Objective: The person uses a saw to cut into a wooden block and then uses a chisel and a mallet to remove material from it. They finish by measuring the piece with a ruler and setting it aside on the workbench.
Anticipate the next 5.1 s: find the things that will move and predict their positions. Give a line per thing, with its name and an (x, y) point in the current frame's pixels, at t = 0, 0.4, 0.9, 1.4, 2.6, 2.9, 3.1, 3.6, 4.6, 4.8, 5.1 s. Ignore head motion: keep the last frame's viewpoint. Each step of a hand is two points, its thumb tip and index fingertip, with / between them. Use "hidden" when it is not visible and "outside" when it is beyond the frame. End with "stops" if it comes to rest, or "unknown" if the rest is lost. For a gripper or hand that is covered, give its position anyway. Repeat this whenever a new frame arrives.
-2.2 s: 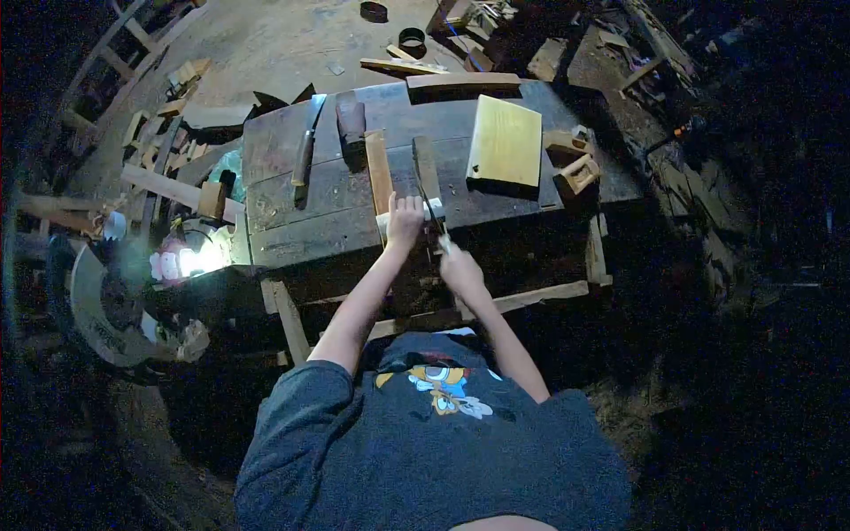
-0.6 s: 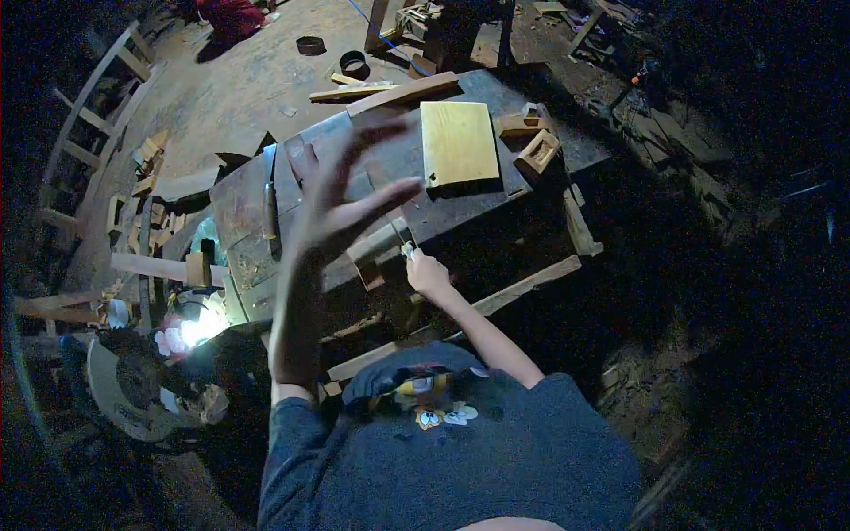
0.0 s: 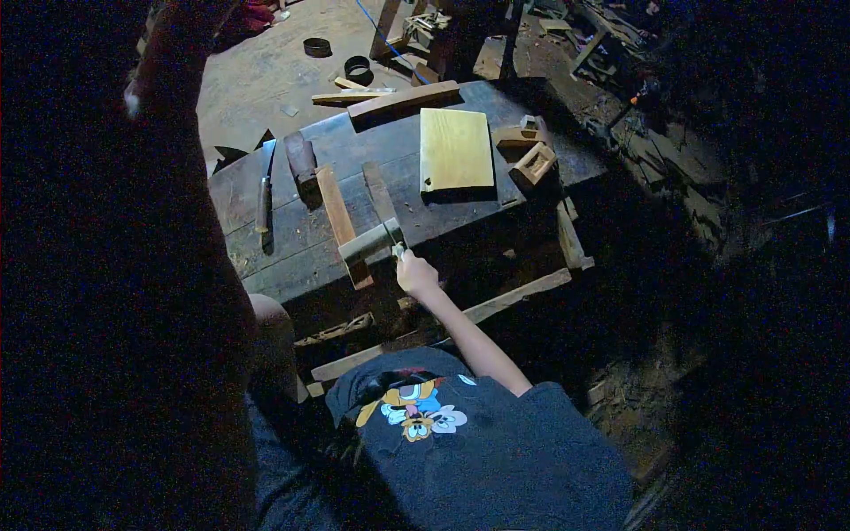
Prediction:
long metal file with white-wrapped handle: (392, 236) (392, 237) (395, 240) (389, 237) (383, 223) (405, 255) (407, 256) (402, 252) (401, 248) (403, 258) (383, 230)
left hand: (366, 255)/(351, 224) (378, 227)/(351, 183) (388, 253)/(381, 225) (375, 243)/(372, 225) (381, 246)/(369, 224) (382, 241)/(367, 224) (382, 242)/(367, 224) (377, 240)/(366, 224) (378, 240)/(369, 226) (381, 246)/(371, 225) (383, 245)/(369, 227)
right hand: (400, 259)/(408, 261) (401, 260)/(408, 260) (403, 261)/(409, 261) (403, 261)/(406, 259) (399, 252)/(404, 255) (425, 291)/(430, 287) (427, 295)/(430, 292) (425, 286)/(429, 286) (414, 284)/(413, 276) (419, 297)/(419, 294) (389, 250)/(391, 253)

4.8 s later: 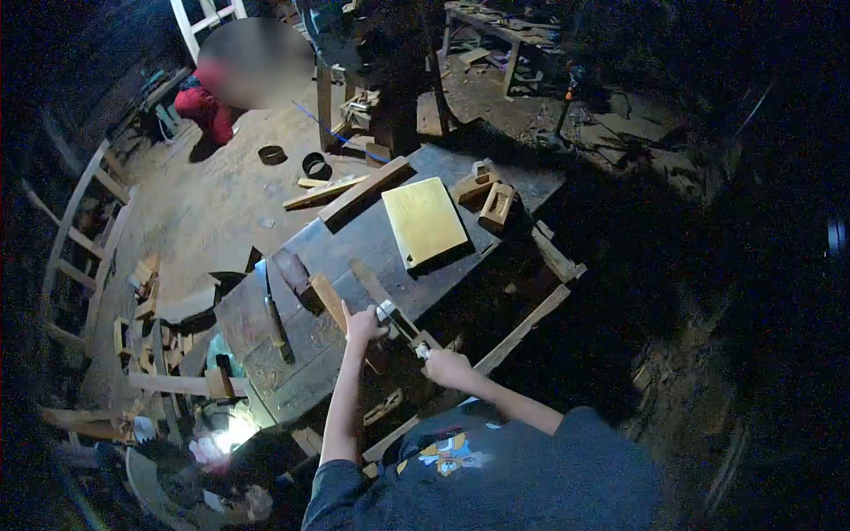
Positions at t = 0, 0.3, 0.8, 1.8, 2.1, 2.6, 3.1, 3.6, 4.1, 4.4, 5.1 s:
long metal file with white-wrapped handle: (408, 335) (383, 316) (387, 321) (417, 342) (378, 310) (401, 329) (381, 309) (386, 313) (392, 320) (389, 319) (412, 340)
left hand: (387, 329)/(372, 314) (389, 328)/(371, 316) (385, 326)/(372, 317) (365, 313)/(366, 317) (367, 313)/(368, 316) (376, 316)/(361, 310) (374, 317)/(361, 311) (376, 319)/(363, 309) (364, 308)/(364, 310) (362, 311)/(363, 314) (372, 317)/(371, 315)
right hand: (433, 362)/(433, 360) (394, 331)/(397, 332) (404, 337)/(405, 336) (446, 373)/(450, 367) (397, 330)/(402, 328) (424, 355)/(430, 351) (395, 326)/(400, 323) (404, 332)/(408, 330) (413, 342)/(417, 342) (411, 343)/(414, 341) (439, 367)/(442, 365)

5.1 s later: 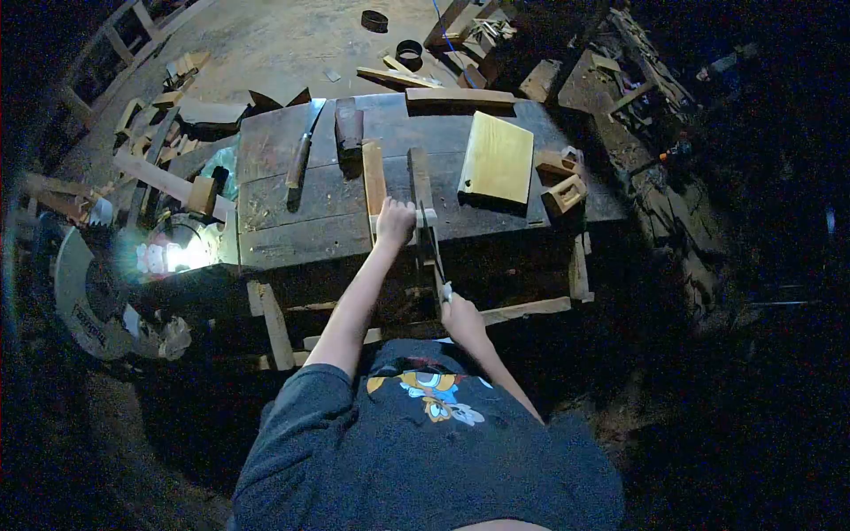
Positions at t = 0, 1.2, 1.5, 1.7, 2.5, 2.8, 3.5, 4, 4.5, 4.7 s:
long metal file with white-wrapped handle: (437, 259) (446, 270) (438, 243) (422, 211) (420, 211) (418, 207) (445, 238) (442, 235) (421, 213) (445, 254)
left hand: (406, 213)/(406, 211) (412, 239)/(406, 211) (410, 238)/(405, 214) (410, 232)/(401, 210) (406, 223)/(409, 213) (411, 236)/(404, 215) (410, 230)/(405, 207) (411, 232)/(405, 212) (402, 220)/(406, 213) (402, 220)/(405, 215)
right hand: (447, 300)/(449, 300) (459, 315)/(464, 314) (451, 285)/(454, 284) (433, 244)/(438, 248) (430, 239)/(435, 242) (426, 235)/(431, 240) (464, 276)/(468, 281) (461, 268)/(466, 272) (434, 247)/(435, 250) (462, 296)/(466, 299)

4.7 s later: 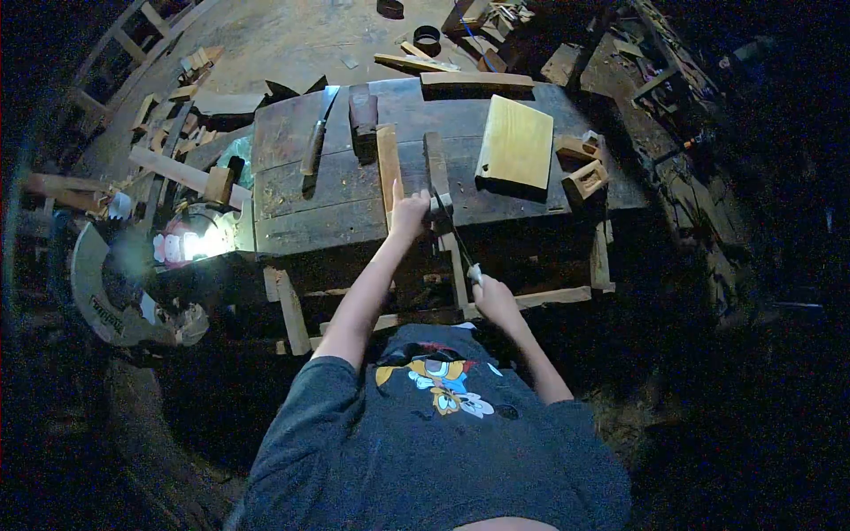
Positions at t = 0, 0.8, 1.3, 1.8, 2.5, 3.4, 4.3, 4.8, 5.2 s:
long metal file with white-wrapped handle: (460, 240) (458, 240) (433, 200) (445, 228) (441, 206) (437, 213) (455, 245) (453, 236) (428, 198)
small pale wooden block: (420, 207) (411, 195) (413, 196) (412, 189) (411, 189) (413, 202) stops
right hand: (476, 283)/(480, 287) (471, 282)/(479, 277) (439, 222)/(444, 221) (459, 268)/(462, 261) (449, 234)/(453, 230) (448, 247)/(451, 243) (466, 288)/(470, 284) (475, 277)/(478, 276) (439, 222)/(438, 219)

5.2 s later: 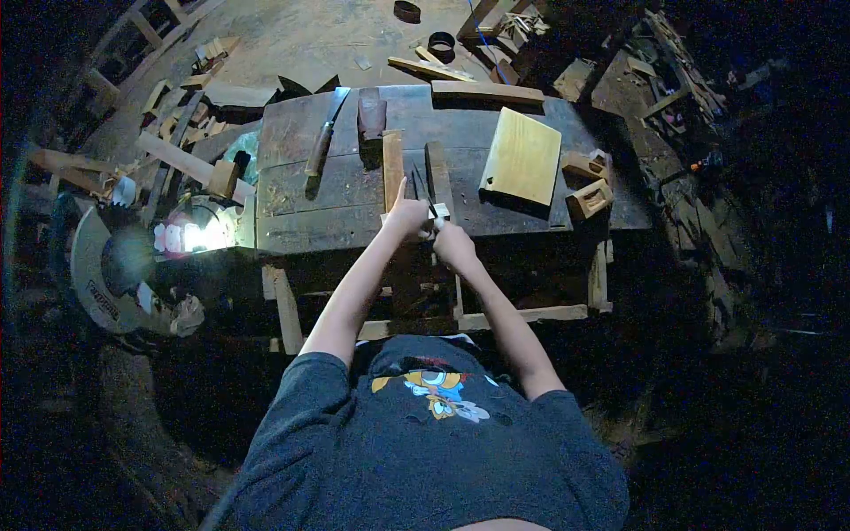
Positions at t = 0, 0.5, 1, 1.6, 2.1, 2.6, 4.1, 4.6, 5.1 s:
long metal file with white-wrapped handle: (430, 208) (452, 254) (443, 235) (445, 232) (436, 206) (456, 257) (438, 216) (452, 239) (438, 201)
left hand: (421, 213)/(416, 212) (425, 230)/(415, 217) (427, 232)/(417, 215) (431, 225)/(414, 210) (430, 226)/(414, 213) (432, 223)/(414, 211) (427, 239)/(419, 223) (433, 224)/(413, 210) (430, 221)/(414, 210)
right hand: (439, 233)/(439, 230) (466, 295)/(466, 291) (455, 275)/(455, 271) (455, 267)/(456, 264) (446, 229)/(446, 229) (469, 305)/(471, 296) (443, 244)/(449, 246) (460, 275)/(467, 272) (450, 232)/(454, 231)

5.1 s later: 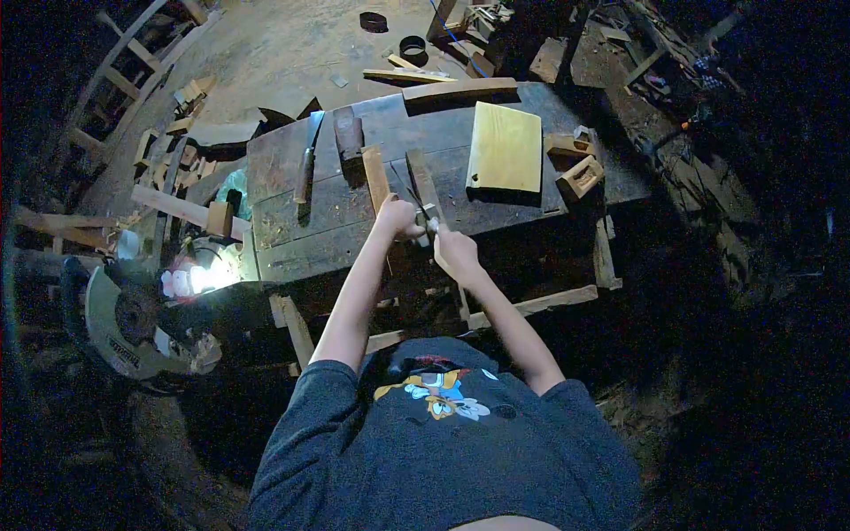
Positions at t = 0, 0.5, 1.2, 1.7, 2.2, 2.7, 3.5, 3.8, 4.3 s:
long metal file with white-wrapped handle: (422, 208) (431, 222) (436, 238) (449, 257) (431, 232) (428, 229) (473, 252) (458, 258) (458, 258)
small pale wooden block: (406, 219) (405, 217) (407, 225) (409, 225) (409, 229) (410, 232) (398, 196) (408, 206) (407, 212)
left hand: (421, 229)/(404, 220) (416, 228)/(404, 219) (410, 219)/(408, 219) (411, 217)/(409, 217) (411, 218)/(411, 217) (411, 222)/(411, 222) (414, 217)/(397, 192) (408, 214)/(411, 197) (422, 228)/(412, 202)
right hand: (438, 237)/(443, 235) (446, 249)/(451, 249) (449, 268)/(456, 265) (470, 300)/(476, 297) (444, 260)/(450, 256) (441, 261)/(445, 254) (485, 299)/(489, 298) (471, 303)/(477, 299) (473, 301)/(478, 297)

